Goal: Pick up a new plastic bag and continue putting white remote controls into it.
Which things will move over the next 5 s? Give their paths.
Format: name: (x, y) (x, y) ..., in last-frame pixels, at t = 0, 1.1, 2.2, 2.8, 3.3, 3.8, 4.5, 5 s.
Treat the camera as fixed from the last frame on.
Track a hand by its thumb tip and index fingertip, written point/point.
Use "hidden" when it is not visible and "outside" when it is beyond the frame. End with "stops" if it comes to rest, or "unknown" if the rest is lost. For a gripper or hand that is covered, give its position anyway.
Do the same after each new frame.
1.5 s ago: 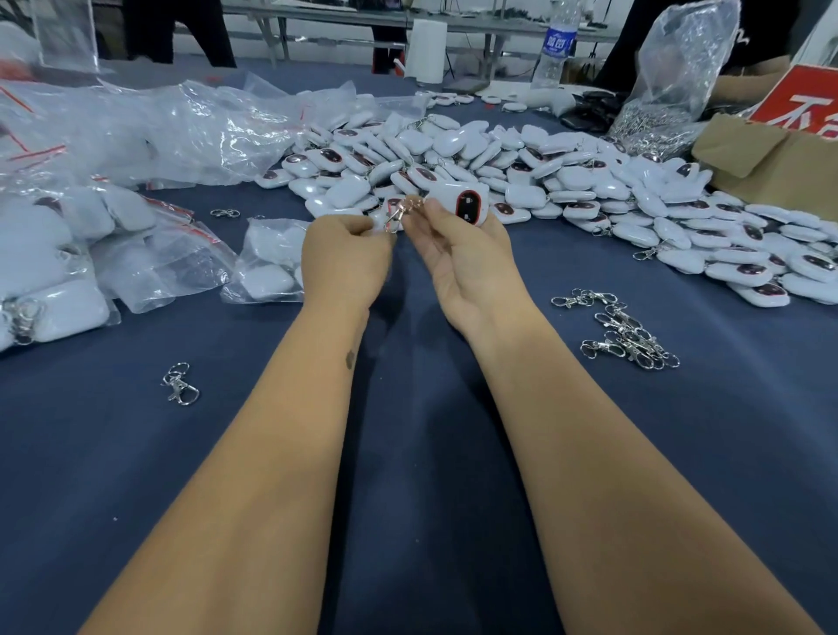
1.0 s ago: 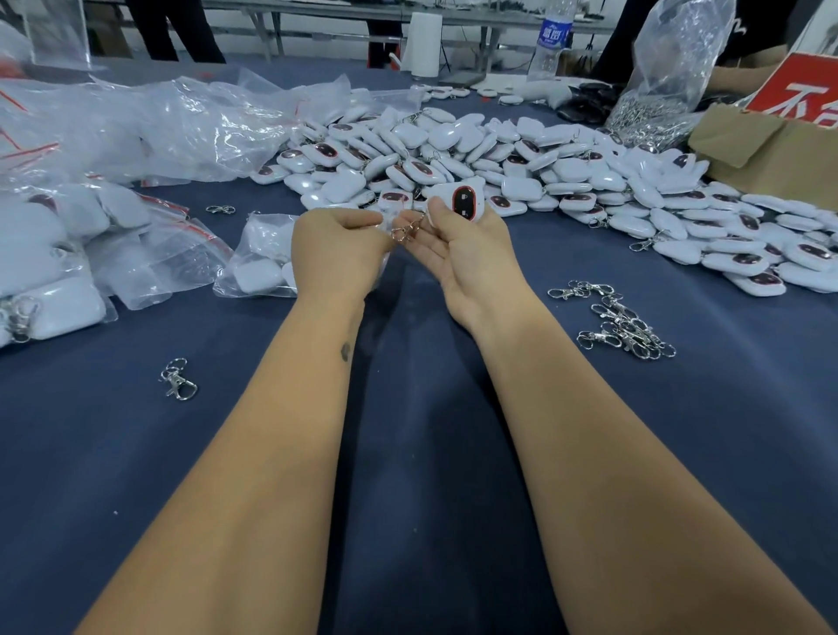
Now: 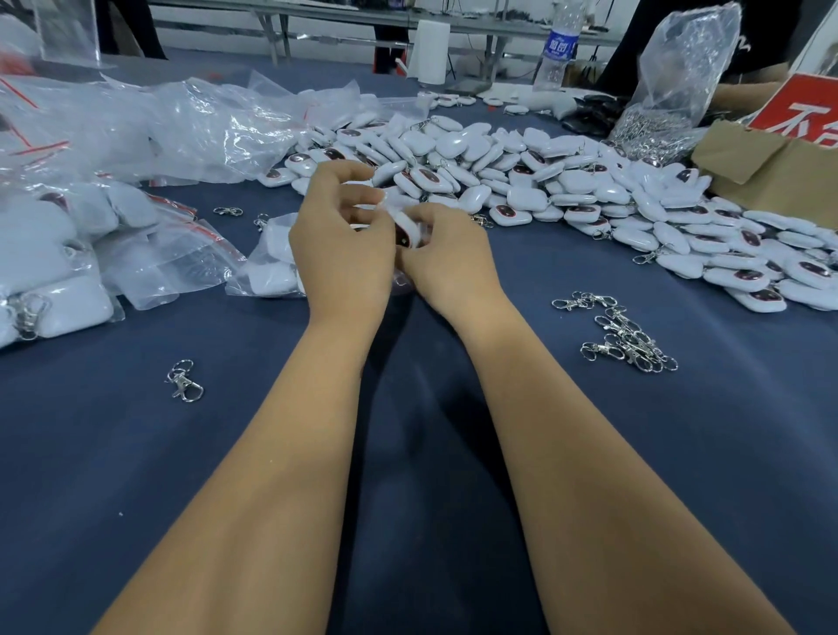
clear zip bag with red seal: (279, 255) (257, 247) (248, 246) (264, 249) stops
white keychain remote control: hidden hidden (456, 229) (429, 210) (425, 225) (422, 229) stops
left hand: (375, 214)/(370, 174) (347, 227)/(347, 213) (363, 247)/(370, 250) (429, 244)/(458, 234) (421, 248)/(444, 224) (430, 247)/(436, 229) (409, 242)/(434, 218) (413, 235)/(427, 211)
right hand: (394, 245)/(394, 240) (404, 246)/(386, 242) (456, 244)/(449, 195) (413, 201)/(430, 207) (435, 216)/(427, 208) (442, 205)/(422, 222) (423, 220)/(411, 218) (430, 223)/(411, 217)

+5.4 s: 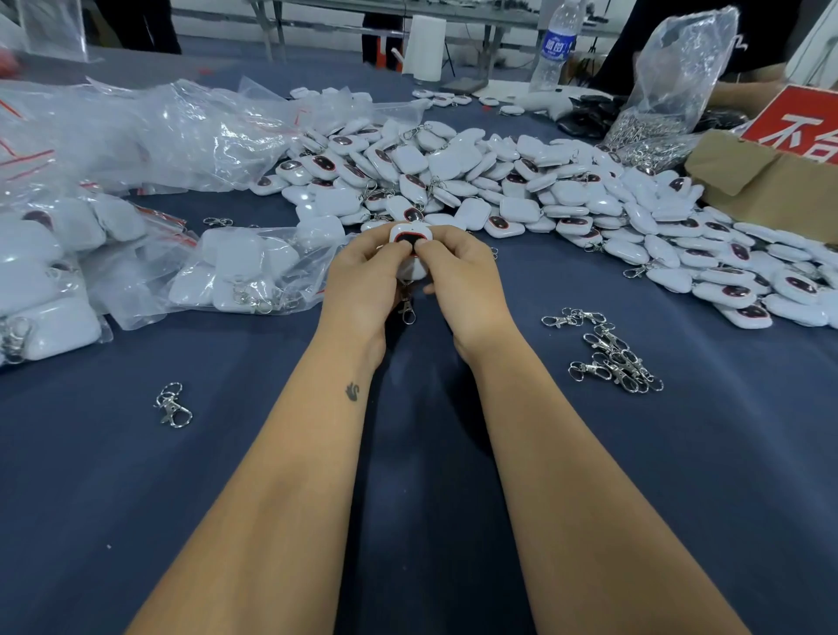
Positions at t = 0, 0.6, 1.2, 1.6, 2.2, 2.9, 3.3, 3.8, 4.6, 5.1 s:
clear zip bag with red seal: (251, 271) (251, 271) (247, 272) (274, 275) (264, 279) (289, 276) (267, 272) (273, 275) stops
white keychain remote control: (411, 247) (436, 245) (435, 233) (446, 222) (379, 244) hidden hidden hidden hidden hidden
white keychain remote control: hidden hidden hidden hidden hidden hidden (462, 265) (438, 241) (423, 244) (424, 247)
left hand: (405, 246)/(418, 226) (414, 235)/(428, 211) (343, 275)/(351, 260) (389, 260)/(394, 226) (357, 213)/(364, 188) (385, 252)/(392, 248) (360, 254)/(359, 254) (426, 263)/(432, 217) (421, 263)/(425, 222) (418, 249)/(432, 227)
right hand: (420, 245)/(401, 236) (439, 241)/(427, 240) (440, 223)/(438, 235) (429, 222)/(425, 212) (387, 262)/(404, 236) (412, 261)/(411, 251) (456, 278)/(467, 243) (449, 253)/(460, 216) (427, 246)/(415, 238) (426, 245)/(416, 241)

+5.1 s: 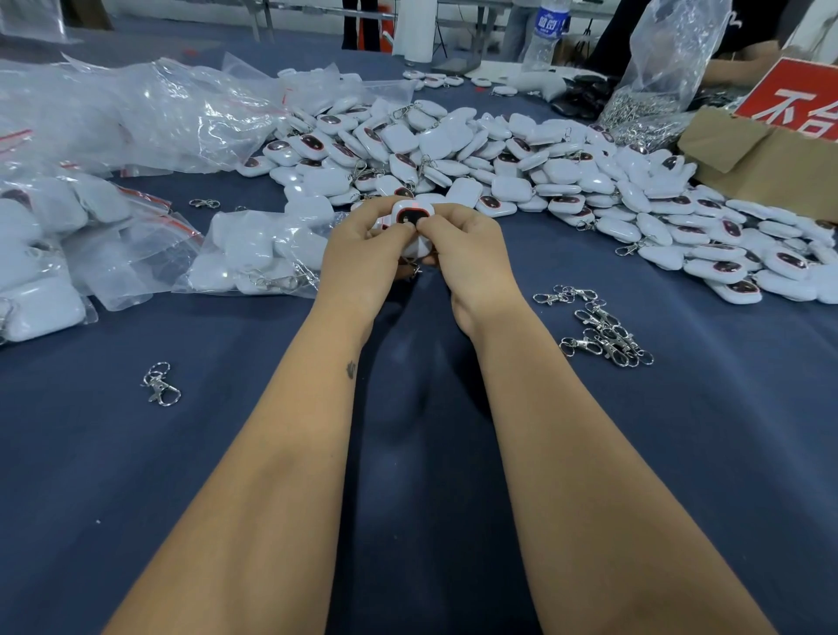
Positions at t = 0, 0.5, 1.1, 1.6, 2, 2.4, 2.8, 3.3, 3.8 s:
white keychain remote control: (414, 224) (413, 223) (410, 221) (412, 218) (420, 217) (445, 207) (451, 192) (377, 221) hidden
left hand: (408, 227)/(421, 203) (403, 220)/(413, 206) (402, 215)/(408, 202) (404, 217)/(412, 202) (379, 207)/(398, 197) (367, 252)/(348, 239) (365, 227)/(379, 248) (352, 196)/(372, 203) (345, 186)/(358, 188)
right hand: (415, 223)/(405, 218) (416, 223)/(408, 216) (414, 223)/(402, 213) (406, 244)/(407, 216) (417, 241)/(420, 213) (433, 220)/(443, 205) (433, 205)/(442, 190) (380, 237)/(378, 223) (360, 257)/(345, 267)

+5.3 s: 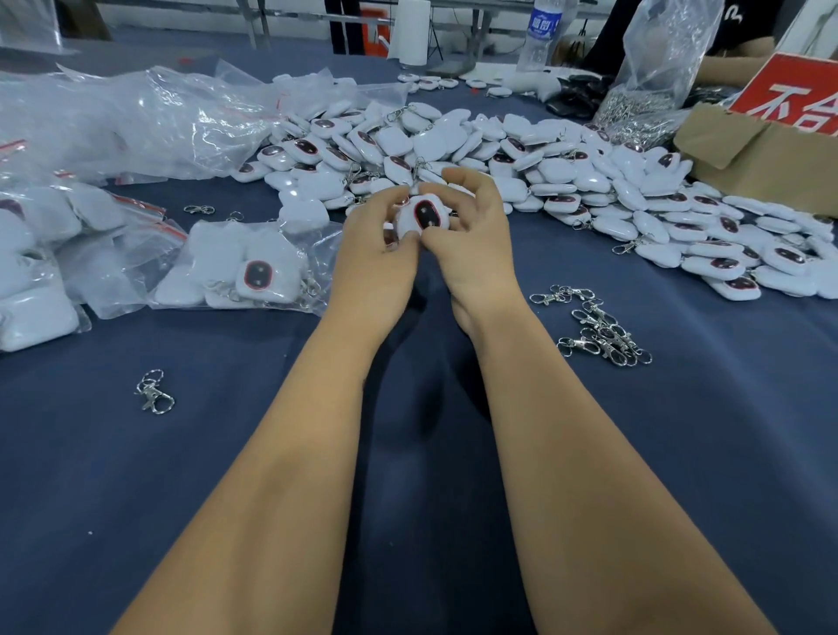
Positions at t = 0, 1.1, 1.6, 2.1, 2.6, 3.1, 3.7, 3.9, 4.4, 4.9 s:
clear zip bag with red seal: (246, 266) (246, 266) (246, 266) (246, 266) (246, 266) (236, 267) (272, 258) (266, 259) (270, 257) (320, 248)
white keychain remote control: (422, 217) (408, 227) (403, 225) (403, 214) (403, 213) (437, 199) (443, 202) (423, 209) (439, 209) (460, 205)
left hand: (410, 231)/(413, 187) (397, 230)/(411, 214) (393, 225)/(402, 210) (393, 218)/(403, 198) (395, 215)/(404, 195) (347, 270)/(344, 251) (368, 211)/(375, 183) (372, 208)/(364, 176) (396, 219)/(387, 216) (359, 208)/(367, 207)
right hand: (422, 242)/(441, 181) (415, 239)/(403, 213) (409, 238)/(401, 214) (397, 241)/(387, 226) (397, 238)/(389, 225) (416, 212)/(428, 221) (403, 217)/(410, 193) (389, 227)/(398, 208) (402, 230)/(408, 209) (431, 228)/(444, 212)

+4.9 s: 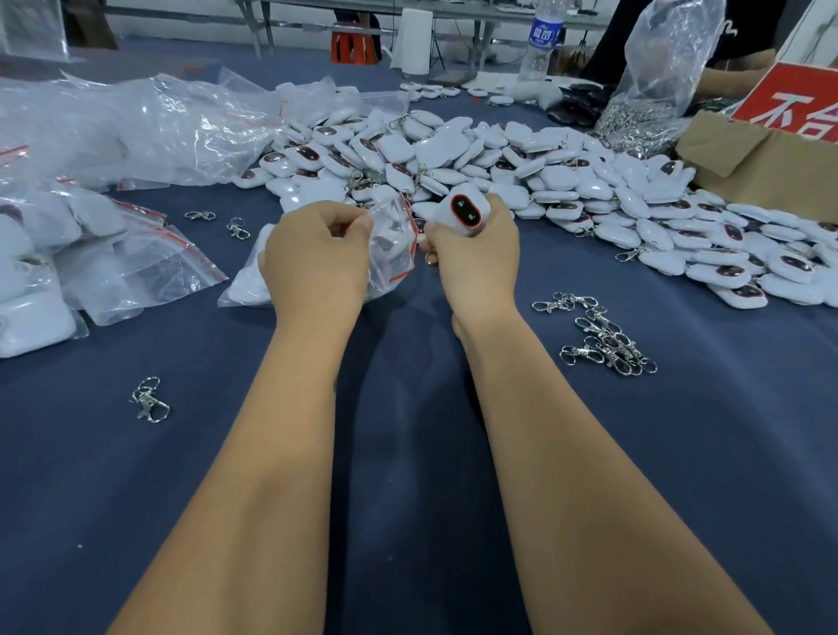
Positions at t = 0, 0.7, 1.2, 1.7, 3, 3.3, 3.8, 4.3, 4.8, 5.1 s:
clear zip bag with red seal: (321, 254) (317, 251) (300, 260) (248, 269) stops
white keychain remote control: hidden hidden hidden (382, 239) (412, 228) stops
left hand: (360, 214)/(368, 213) (330, 183)/(343, 185) (414, 212)/(439, 180) (357, 251)/(374, 246) (409, 245)/(416, 212) (407, 249)/(397, 213) (408, 254)/(396, 218) (414, 252)/(414, 221) (401, 240)/(415, 225) (404, 237)/(418, 227)
right hand: (433, 235)/(446, 218) (368, 242)/(365, 238) (420, 246)/(405, 260) (406, 266)/(408, 212) (427, 229)/(418, 210) (414, 232)/(406, 202) (413, 238)/(402, 206) (405, 227)/(403, 218) (409, 226)/(407, 218) (406, 233)/(402, 219)

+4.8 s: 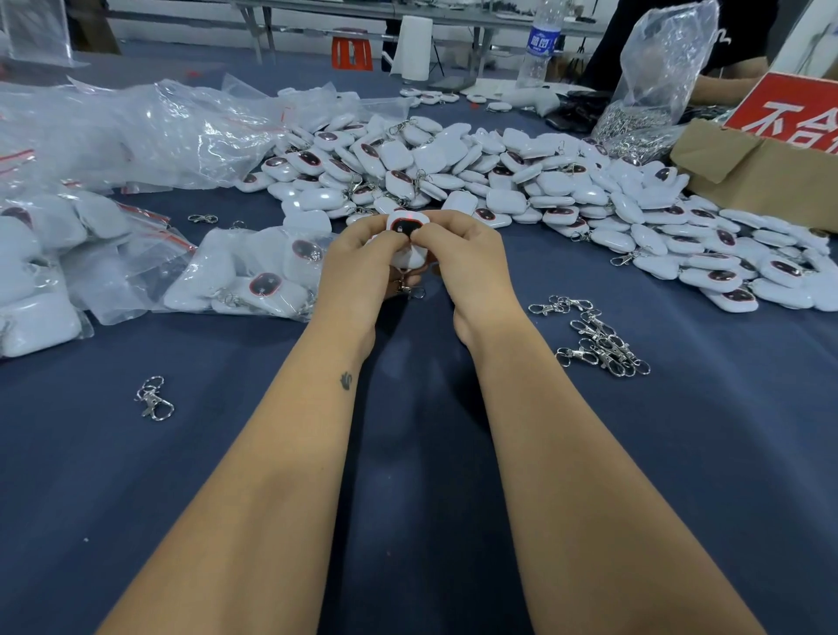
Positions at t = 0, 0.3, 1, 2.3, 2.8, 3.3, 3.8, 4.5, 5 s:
clear zip bag with red seal: (249, 272) (249, 272) (249, 272) (338, 263) (410, 241) (397, 216) stops
white keychain remote control: (407, 236) (406, 236) (422, 206) hidden hidden hidden hidden hidden hidden
left hand: (400, 244)/(414, 229) (403, 241)/(416, 231) (403, 230)/(394, 182) (372, 215)/(390, 187) (429, 258)/(445, 204) (356, 175)/(377, 194) (349, 173)/(366, 176) (331, 170)/(366, 191) (335, 171)/(373, 195)
right hand: (408, 231)/(406, 223) (405, 237)/(401, 224) (427, 212)/(419, 202) (373, 246)/(385, 265) (434, 227)/(424, 217) (438, 201)/(446, 181) (453, 192)/(448, 191) (444, 201)/(442, 203) (434, 203)/(434, 199)

